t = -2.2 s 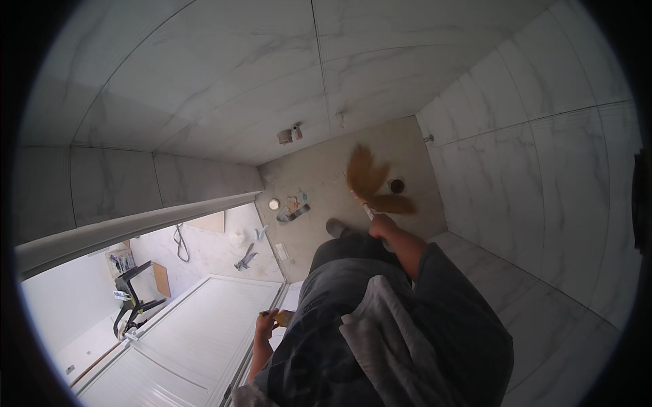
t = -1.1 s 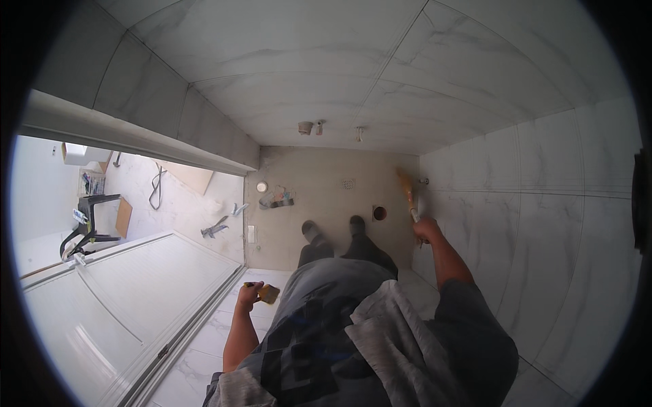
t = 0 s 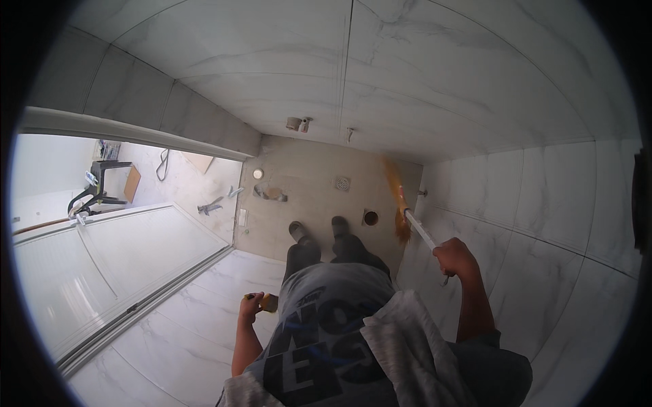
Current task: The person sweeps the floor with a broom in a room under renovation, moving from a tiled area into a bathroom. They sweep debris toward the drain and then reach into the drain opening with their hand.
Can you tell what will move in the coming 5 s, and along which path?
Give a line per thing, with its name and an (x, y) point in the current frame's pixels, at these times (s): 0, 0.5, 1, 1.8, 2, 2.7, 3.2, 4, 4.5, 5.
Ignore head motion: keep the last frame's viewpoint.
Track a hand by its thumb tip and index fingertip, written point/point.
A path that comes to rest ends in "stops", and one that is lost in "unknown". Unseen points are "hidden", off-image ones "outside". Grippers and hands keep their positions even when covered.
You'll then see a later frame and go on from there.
straw broom with white handle: (406, 211) (338, 176) (254, 175) (286, 188) (336, 190) (254, 233) (209, 227) (200, 234) (258, 251) (256, 254)
yellow-handled paintbrush: (265, 302) (274, 309) (274, 304) (301, 305) (326, 306) (347, 316) (352, 315) (378, 281) (381, 277) (406, 261)
orange sandpaper scrap: (273, 192) (273, 192) (273, 192) (273, 192) (273, 192) hidden hidden hidden (266, 241) (174, 136)
left hand: (262, 293)/(260, 297) (271, 303)/(272, 307) (278, 300)/(281, 304) (303, 299)/(307, 303) (324, 300)/(328, 303) (343, 311)/(349, 314) (347, 311)/(352, 314) (368, 282)/(377, 281) (371, 280)/(380, 278) (392, 265)/(402, 263)
right hand: (435, 251)/(438, 257) (343, 187)/(346, 188) (276, 179)/(280, 175) (343, 175)/(349, 167) (375, 175)/(384, 168) (263, 225)/(267, 223) (220, 211)/(224, 209) (220, 193)/(225, 189) (261, 202)/(269, 203) (255, 193)/(262, 196)

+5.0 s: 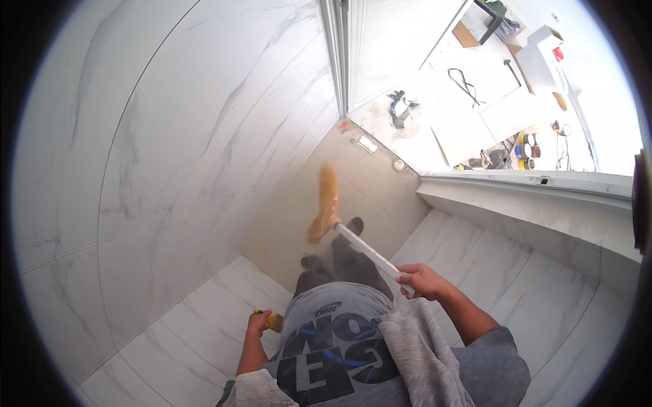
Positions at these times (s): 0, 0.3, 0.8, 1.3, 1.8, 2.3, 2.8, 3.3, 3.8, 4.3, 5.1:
straw broom with white handle: (336, 224) (318, 210) (354, 172) (431, 145) (388, 189) (373, 194) (431, 143) (399, 193) (416, 187) (449, 132) (387, 289)
yellow-handled paintbrush: (270, 319) (262, 310) (252, 314) (255, 301) (258, 293) (250, 301) (258, 294) (264, 274) (258, 283) (263, 277) (337, 148)
dark gray crumpled scrap: (398, 108) (398, 108) (398, 108) (423, 105) (459, 111) stops
left hand: (271, 309)/(268, 313) (260, 301)/(258, 304) (253, 304)/(250, 308) (254, 292)/(251, 295) (260, 284)/(257, 285) (249, 292)/(247, 294) (259, 287)/(256, 289) (265, 266)/(261, 267) (257, 275)/(254, 277) (266, 269)/(262, 271) (345, 154)/(336, 152)
right hand: (396, 277)/(389, 272) (347, 233)/(346, 236) (369, 207)/(367, 209) (410, 196)/(410, 193) (417, 268)/(419, 262) (385, 238)/(383, 240) (422, 205)/(430, 200) (426, 269)/(429, 259) (422, 216)/(422, 215) (434, 205)/(440, 198) (372, 337)/(372, 336)

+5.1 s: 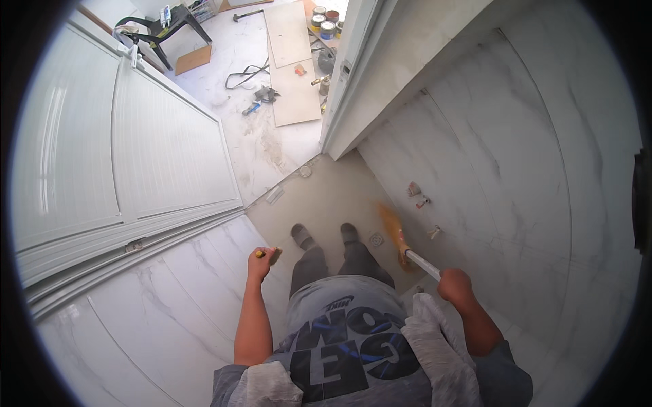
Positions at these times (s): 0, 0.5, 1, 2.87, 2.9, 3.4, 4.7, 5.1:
straw broom with white handle: (405, 251) (370, 182) (373, 190) (340, 207) (340, 207) (346, 203) (374, 239) (300, 203)
yellow-handled paintbrush: (267, 254) (256, 270) (269, 285) (265, 287) (266, 288) (267, 285) (261, 263) (251, 257)
left hand: (273, 249)/(270, 255) (259, 263)/(256, 268) (270, 277)/(269, 281) (268, 279)/(266, 284) (268, 280)/(266, 284) (269, 277)/(267, 281) (268, 259)/(266, 264) (259, 253)/(257, 259)
right hand: (443, 281)/(443, 278) (387, 208)/(388, 207) (410, 222)/(411, 220) (360, 231)/(360, 231) (364, 233)/(364, 233) (353, 218)/(355, 218) (415, 251)/(416, 248) (315, 217)/(318, 219)

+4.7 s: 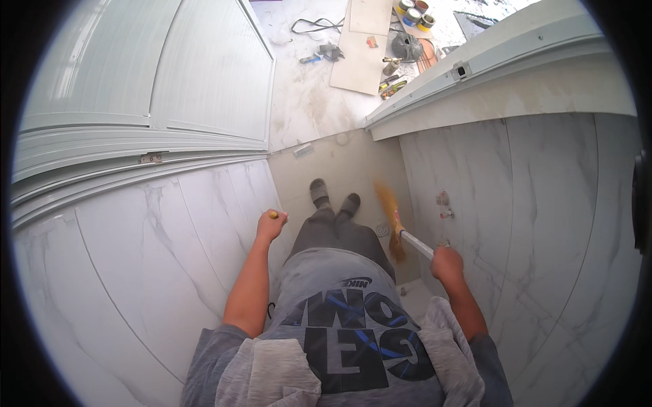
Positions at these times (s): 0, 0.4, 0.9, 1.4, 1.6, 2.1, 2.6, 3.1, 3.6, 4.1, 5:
straw broom with white handle: (400, 232) (338, 170) (323, 98) (344, 68) (345, 59) (326, 42) (311, 46) (349, 124) (410, 253) (349, 165) (346, 157)
yellow-handled paintbrush: (276, 216) (268, 206) (272, 210) (266, 210) (266, 213) (273, 230) (279, 241) (283, 239) (285, 255) (293, 295) (289, 267)
left hand: (286, 214)/(280, 218) (278, 205)/(272, 210) (280, 208)/(275, 213) (275, 206)/(272, 211) (272, 208)/(270, 213) (275, 219)/(274, 224) (281, 231)/(280, 237) (285, 229)/(283, 235) (287, 248)/(285, 252) (294, 286)/(292, 291) (289, 260)/(288, 264)
right hand: (434, 259)/(435, 256) (349, 190)/(350, 192) (352, 138)/(354, 138) (409, 144)/(412, 132) (413, 144)/(417, 134) (402, 130)/(405, 118) (396, 136)/(400, 122) (459, 197)/(465, 184) (447, 267)/(447, 270) (362, 194)/(364, 200) (414, 236)/(414, 218)

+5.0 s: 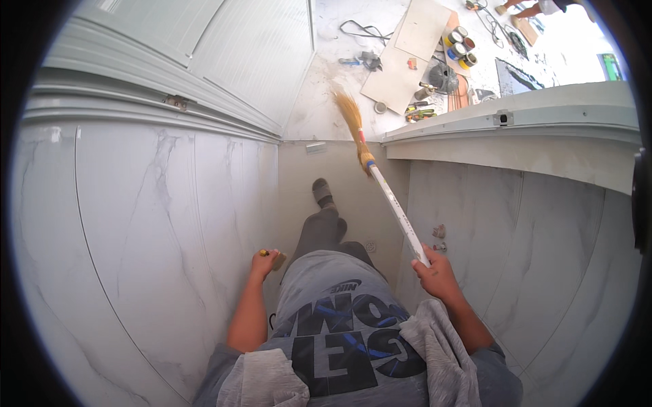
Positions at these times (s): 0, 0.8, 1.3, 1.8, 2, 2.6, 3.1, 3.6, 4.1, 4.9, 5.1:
straw broom with white handle: (370, 165) (318, 201) (349, 134) (345, 205) (358, 177) (379, 68) (326, 238) (306, 225) (371, 112) (347, 188) (353, 131)
yellow-handled paintbrush: (274, 258) (298, 285) (316, 312) (307, 294) (308, 309) (315, 308) (324, 316) (322, 334) (307, 314) (299, 308) (307, 304)
left hand: (277, 251)/(274, 255) (297, 277)/(296, 282) (315, 303)/(313, 308) (305, 288)/(303, 292) (303, 302)/(302, 306) (312, 301)/(312, 305) (323, 309)/(322, 312) (320, 330)/(321, 333) (305, 310)/(306, 312) (295, 305)/(296, 308) (303, 301)/(303, 305)
right hand: (415, 259)/(417, 242) (373, 216)/(377, 218) (383, 191)/(384, 191) (409, 235)/(409, 231) (388, 197)/(388, 198) (414, 133)/(418, 125) (425, 250)/(418, 235) (345, 235)/(345, 234) (394, 171)/(397, 159) (377, 206)/(377, 205) (384, 169)/(382, 165)

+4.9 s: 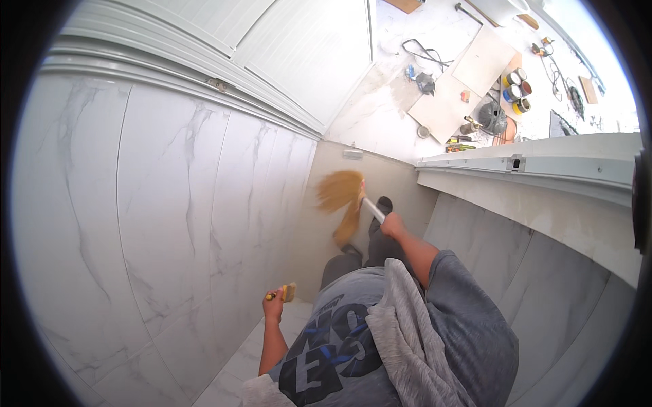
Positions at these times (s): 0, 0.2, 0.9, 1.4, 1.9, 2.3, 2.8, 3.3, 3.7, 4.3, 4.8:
straw broom with white handle: (364, 198) (383, 147) (420, 81) (398, 89) (382, 82) (374, 82) (375, 90) (382, 80) (379, 95) (369, 149) (428, 71)
yellow-handled paintbrush: (283, 293) (291, 292) (288, 237) (282, 253) (286, 254) (288, 254) (285, 259) (285, 246) (287, 251) (279, 244) (301, 163)
left hand: (281, 289)/(280, 292) (288, 287)/(287, 291) (290, 233)/(288, 237) (283, 245)/(282, 250) (286, 246)/(287, 250) (286, 246)/(287, 250) (285, 250)/(286, 254) (287, 241)/(288, 245) (290, 243)/(289, 246) (279, 238)/(278, 242) (310, 164)/(302, 166)
right hand: (387, 224)/(387, 223) (403, 190)/(402, 186) (442, 180)/(448, 170) (422, 181)/(428, 173) (413, 174)/(421, 165) (408, 172)/(417, 163) (407, 178)/(417, 171) (412, 172)/(421, 165) (417, 187)/(426, 177) (394, 183)/(394, 186) (425, 159)/(434, 150)

